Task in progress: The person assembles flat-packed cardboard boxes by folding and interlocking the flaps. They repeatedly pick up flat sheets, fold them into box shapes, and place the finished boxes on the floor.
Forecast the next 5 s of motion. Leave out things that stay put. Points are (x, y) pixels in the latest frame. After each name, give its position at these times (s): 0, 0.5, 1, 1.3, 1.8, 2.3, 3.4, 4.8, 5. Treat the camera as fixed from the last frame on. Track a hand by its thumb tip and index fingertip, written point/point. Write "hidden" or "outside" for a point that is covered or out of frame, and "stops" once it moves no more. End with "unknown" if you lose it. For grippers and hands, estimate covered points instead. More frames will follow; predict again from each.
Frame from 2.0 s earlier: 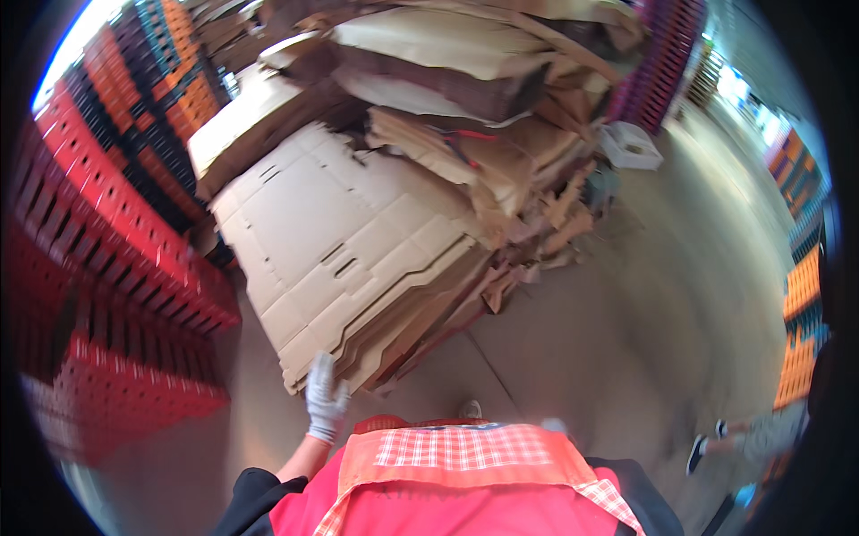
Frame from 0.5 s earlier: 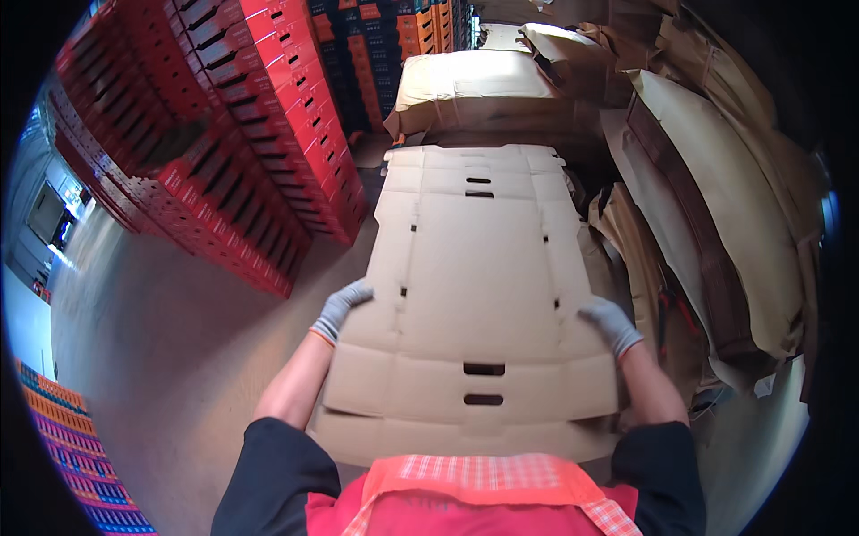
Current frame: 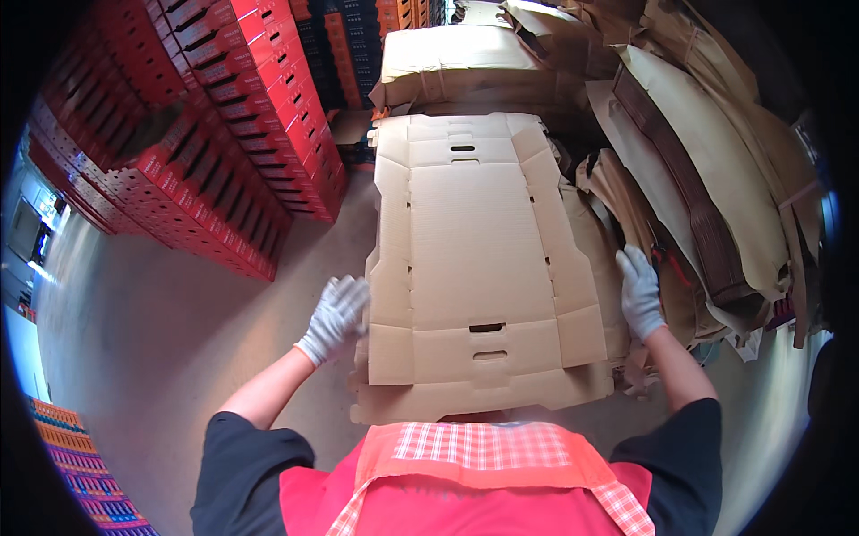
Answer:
red cardboard tomato box: (476, 255) (478, 268) (471, 255) (470, 240) (470, 223) (420, 234) (392, 242) (556, 216) (537, 203)
left hand: (368, 316)/(375, 287) (421, 308)/(406, 304) (409, 302)/(396, 272) (393, 266)/(382, 249) (490, 328)/(505, 330) (549, 263)/(497, 173) (548, 298)/(501, 220) (594, 357)/(625, 291) (604, 350)/(549, 248)
right hand: (614, 276)/(605, 252) (559, 303)/(559, 295) (532, 316)/(530, 272) (538, 261)/(539, 242) (540, 261)/(515, 182) (532, 157)/(545, 130) (527, 171)/(545, 176) (615, 234)/(612, 195) (574, 288)/(595, 267)

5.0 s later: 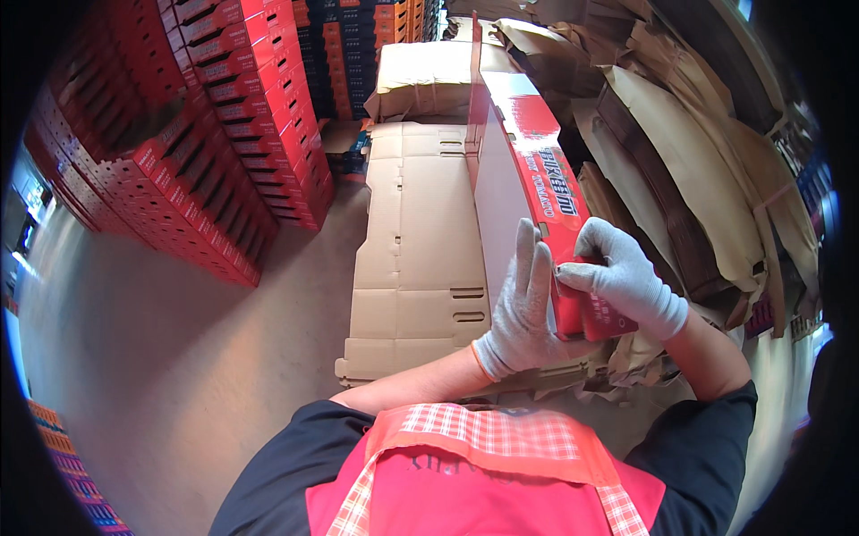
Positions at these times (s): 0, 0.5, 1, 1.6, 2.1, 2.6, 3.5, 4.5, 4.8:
red cardboard tomato box: (530, 201) (528, 193) (415, 175) (480, 262) (467, 312) (480, 260) (440, 238) (463, 226) (465, 231)
left hand: (591, 338)/(542, 238) (569, 343)/(537, 260) (502, 403)/(518, 341) (403, 306)/(421, 286) (394, 435)/(429, 400) (408, 283)/(400, 267) (543, 284)/(506, 197) (426, 252)/(449, 218) (467, 372)/(469, 266)
right hand: (562, 278)/(580, 260) (460, 236)/(450, 196) (471, 211)/(474, 201) (534, 341)/(529, 306) (565, 421)/(542, 393) (558, 293)/(563, 267) (538, 176)/(554, 150) (529, 205)/(522, 151) (537, 272)/(529, 275)

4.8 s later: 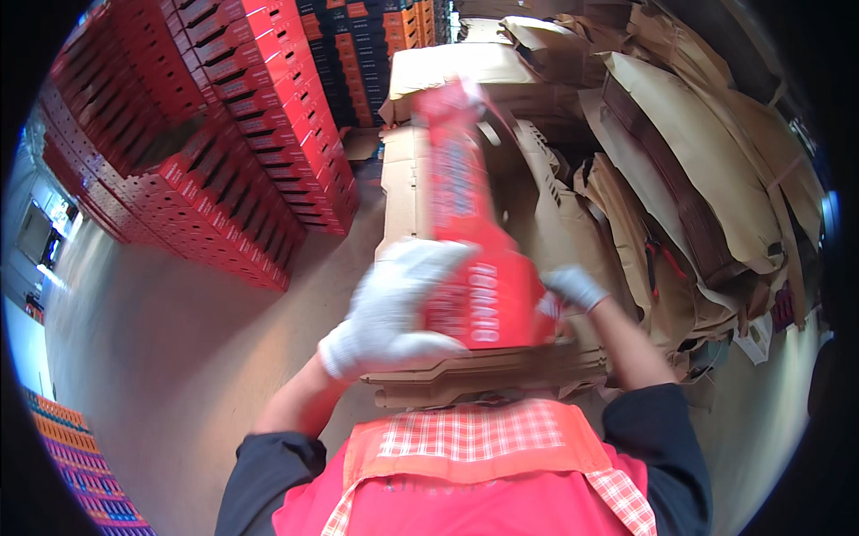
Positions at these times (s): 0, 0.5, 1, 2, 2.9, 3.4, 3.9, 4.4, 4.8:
red cardboard tomato box: (481, 228) (550, 199) (549, 201) (329, 304) (295, 366) stops
red cardboard tomato box: (405, 221) (405, 221) (405, 221) (405, 221) (457, 223) (460, 242) (473, 243) (461, 310) (474, 273)
left hand: (462, 357)/(462, 254) (617, 314)/(588, 223) (608, 332)/(581, 250) (341, 370)/(316, 317) (409, 241)/(385, 246) (443, 264)/(428, 253) (399, 326)/(421, 305) (438, 377)/(422, 374) (408, 314)/(397, 280)
right hand: (550, 265)/(543, 268) (593, 251)/(603, 222) (497, 243)/(497, 223) (547, 276)/(550, 275) (572, 253)/(592, 247) (549, 277)/(557, 252) (602, 304)/(591, 295) (549, 390)/(532, 369) (542, 322)/(547, 283)

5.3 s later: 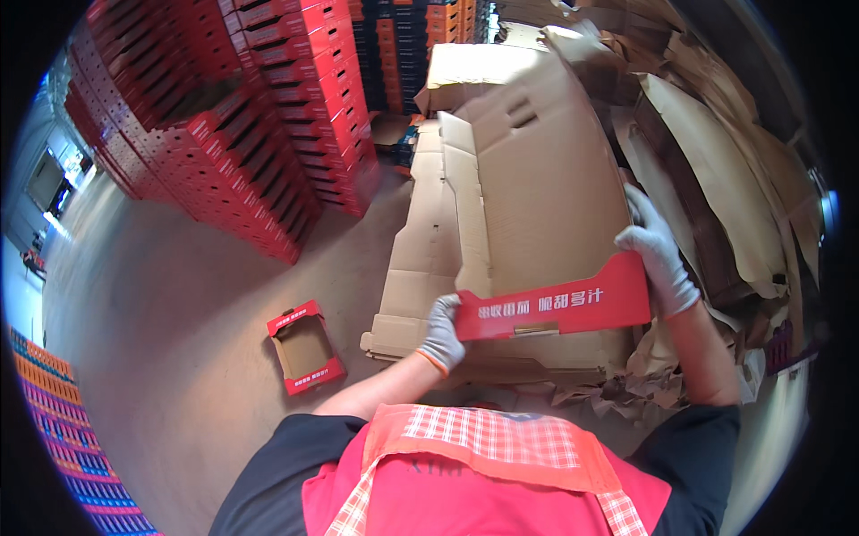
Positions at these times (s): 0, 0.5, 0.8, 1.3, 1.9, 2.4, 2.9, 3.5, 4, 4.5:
red cardboard tomato box: (540, 214) (468, 219) (474, 219) (455, 219) (506, 204) (559, 173) (524, 168) (463, 175) (522, 262) (535, 292)
left hand: (459, 298)/(468, 296) (538, 329)/(531, 242) (565, 277)/(538, 207) (573, 294)/(559, 203) (434, 366)/(417, 252) (605, 309)/(598, 210) (599, 325)/(583, 237) (511, 380)/(531, 343) (427, 296)/(449, 278) (422, 409)/(459, 385)
right hand: (622, 245)/(612, 191) (534, 173)/(547, 155) (595, 184)/(607, 175) (557, 187)/(565, 202) (588, 227)/(578, 224) (609, 226)/(614, 197) (504, 225)/(507, 206) (528, 219)/(531, 213) (553, 358)/(545, 319) (565, 422)/(549, 400)

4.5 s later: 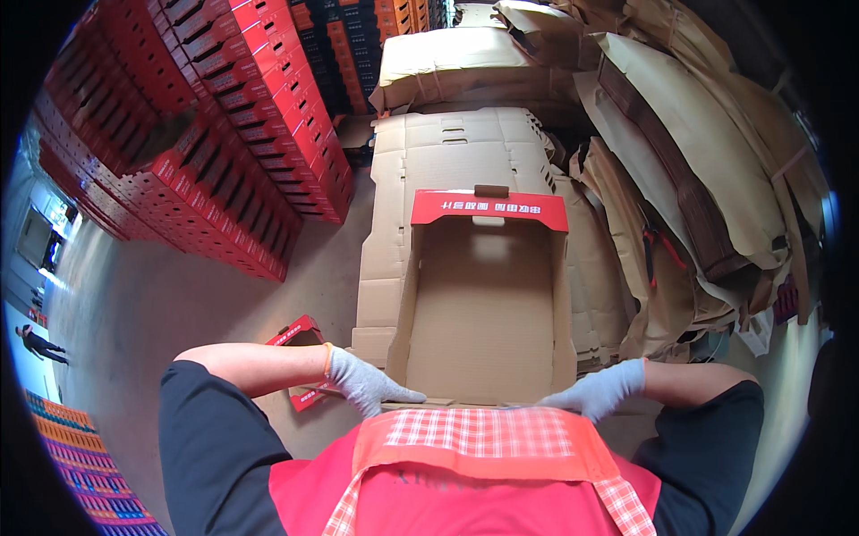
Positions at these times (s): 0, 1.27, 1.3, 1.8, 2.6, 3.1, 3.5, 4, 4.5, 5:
red cardboard tomato box: (486, 306) (433, 244) (431, 242) (436, 246) (460, 227) (542, 210) (544, 211) (442, 246) (394, 263) (249, 339)
left hand: (402, 424)/(440, 393) (535, 347)/(523, 247) (541, 325)/(519, 225) (548, 310)/(516, 221) (362, 365)/(353, 254) (606, 352)/(597, 241) (609, 354)/(590, 265) (449, 353)/(408, 292) (359, 494)/(352, 494) (318, 456)/(318, 450)
right hand: (556, 420)/(539, 396) (514, 173)/(530, 137) (522, 173)/(539, 138) (542, 196)/(557, 198) (560, 233)/(553, 236) (615, 240)/(620, 206) (549, 261)/(549, 249) (502, 299)/(479, 246) (440, 336)/(407, 282) (290, 382)/(267, 350)

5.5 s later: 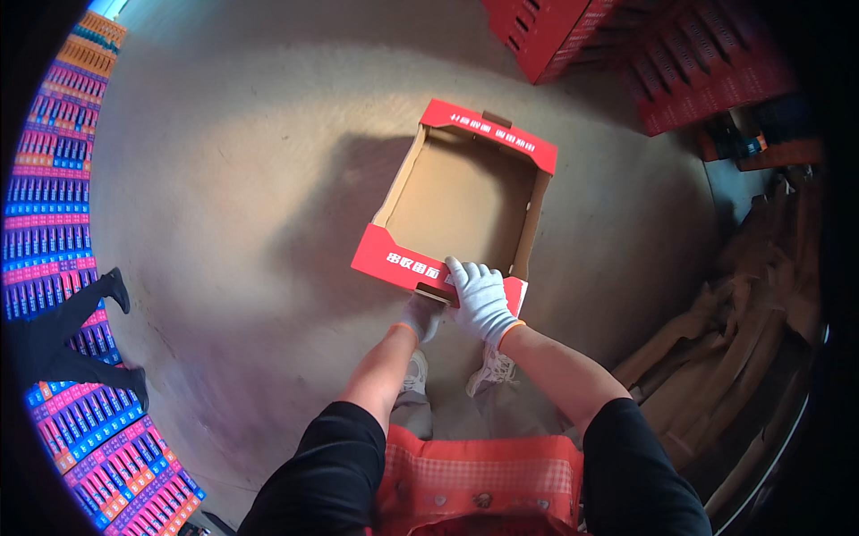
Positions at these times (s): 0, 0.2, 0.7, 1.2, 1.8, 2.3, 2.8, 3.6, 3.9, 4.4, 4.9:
red cardboard tomato box: (459, 208) (461, 210) (463, 212) (484, 208) stops
red cardboard tomato box: (773, 421) (773, 421) (773, 421) (773, 421) (773, 421) (768, 418) (752, 455) hidden hidden (753, 468) hidden
left hand: (432, 314)/(444, 297) (429, 312)/(442, 296) (443, 350)/(442, 345) (397, 402)/(393, 372) (681, 471)/(709, 412) (784, 359)/(766, 341) (734, 460)/(758, 421) unknown
right hand: (454, 304)/(449, 260) (455, 308)/(450, 268) (465, 307)/(457, 277) (421, 390)/(433, 359) outside/(719, 530) (715, 493)/(713, 493) (708, 505)/(730, 490) unknown

